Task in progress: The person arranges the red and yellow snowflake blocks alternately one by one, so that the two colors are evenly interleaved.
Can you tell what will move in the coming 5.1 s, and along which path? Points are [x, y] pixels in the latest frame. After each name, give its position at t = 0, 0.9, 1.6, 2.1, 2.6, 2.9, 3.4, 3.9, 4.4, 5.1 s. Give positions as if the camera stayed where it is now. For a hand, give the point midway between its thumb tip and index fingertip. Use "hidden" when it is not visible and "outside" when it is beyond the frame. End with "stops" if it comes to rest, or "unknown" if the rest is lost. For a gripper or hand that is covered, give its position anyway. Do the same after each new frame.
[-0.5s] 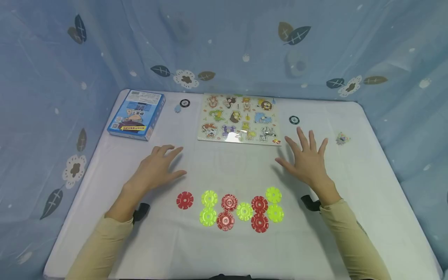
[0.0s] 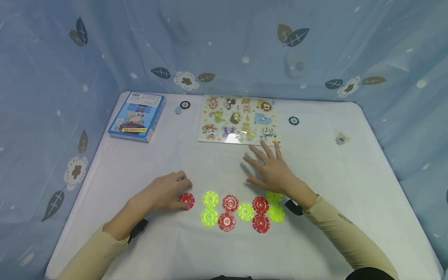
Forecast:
red snowflake block: [186, 201] [189, 204] [189, 186] [191, 162] [188, 161] stops
yellow snowflake block: [211, 200] [211, 200] [211, 200] [211, 200] [209, 203] [207, 204] [222, 179] [210, 159] [202, 158] [203, 159]
left hand: [190, 199] [192, 207] [193, 189] [194, 165] [193, 164] [192, 164] stops
right hand: [247, 171] [211, 201] [211, 202] [211, 204] [209, 207] [208, 206] [221, 180] [209, 161] [202, 158] [202, 160]

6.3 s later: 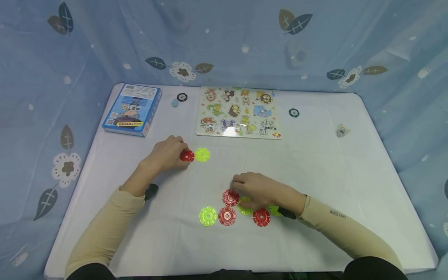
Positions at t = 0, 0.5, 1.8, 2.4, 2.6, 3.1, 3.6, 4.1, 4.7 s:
red snowflake block: [230, 198] [230, 200] [233, 195] [225, 156] [218, 155] stops
left hand: [189, 159] [189, 159] [205, 157] stops
right hand: [235, 200] [229, 204] [232, 199] [224, 160] [218, 158] [215, 160] [220, 158] [238, 176] [238, 209]

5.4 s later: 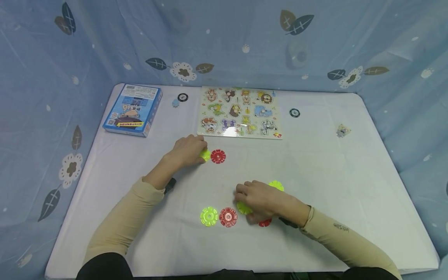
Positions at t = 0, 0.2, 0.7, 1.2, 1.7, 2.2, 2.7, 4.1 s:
yellow snowflake block: [244, 208] [245, 195] [239, 162] [234, 155] stops
right hand: [243, 210] [244, 198] [236, 165] [231, 158] [230, 158] [231, 157] [228, 185] [230, 220]

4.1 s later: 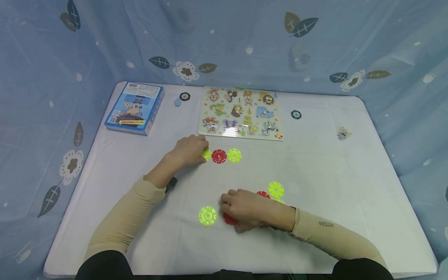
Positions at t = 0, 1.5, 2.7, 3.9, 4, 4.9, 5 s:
red snowflake block: [230, 219] [249, 157] stops
yellow snowflake block: [276, 190] [276, 190] [276, 190] [275, 192] [275, 192] [269, 163] [267, 161]
right hand: [230, 220] [248, 160] [252, 161] [273, 199] [273, 198] [269, 167] [266, 164]

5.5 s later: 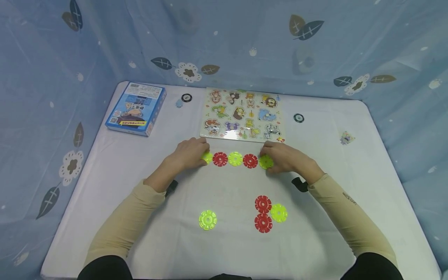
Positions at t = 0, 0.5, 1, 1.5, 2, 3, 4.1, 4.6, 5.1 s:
right hand: [265, 165] [265, 165] [268, 175] [269, 202] [275, 219] [262, 230] [261, 231] [258, 233] [261, 223]

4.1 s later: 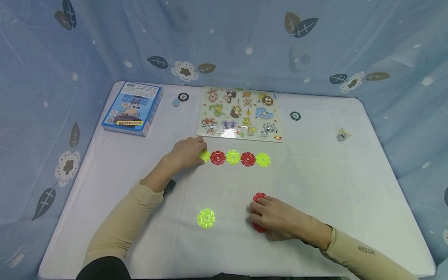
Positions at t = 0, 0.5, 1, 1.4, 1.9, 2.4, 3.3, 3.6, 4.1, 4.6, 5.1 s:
red snowflake block: [259, 225] [257, 226] [258, 217] [277, 180] [280, 163] stops
yellow snowflake block: [277, 210] [277, 210] [277, 210] [277, 210] [277, 210] [277, 210] [277, 210] [277, 210] [277, 211] [274, 212] [284, 196]
right hand: [259, 228] [256, 230] [259, 220] [276, 186] [279, 167] [278, 165] [275, 181] [276, 196] [274, 214] [274, 216] [285, 200]

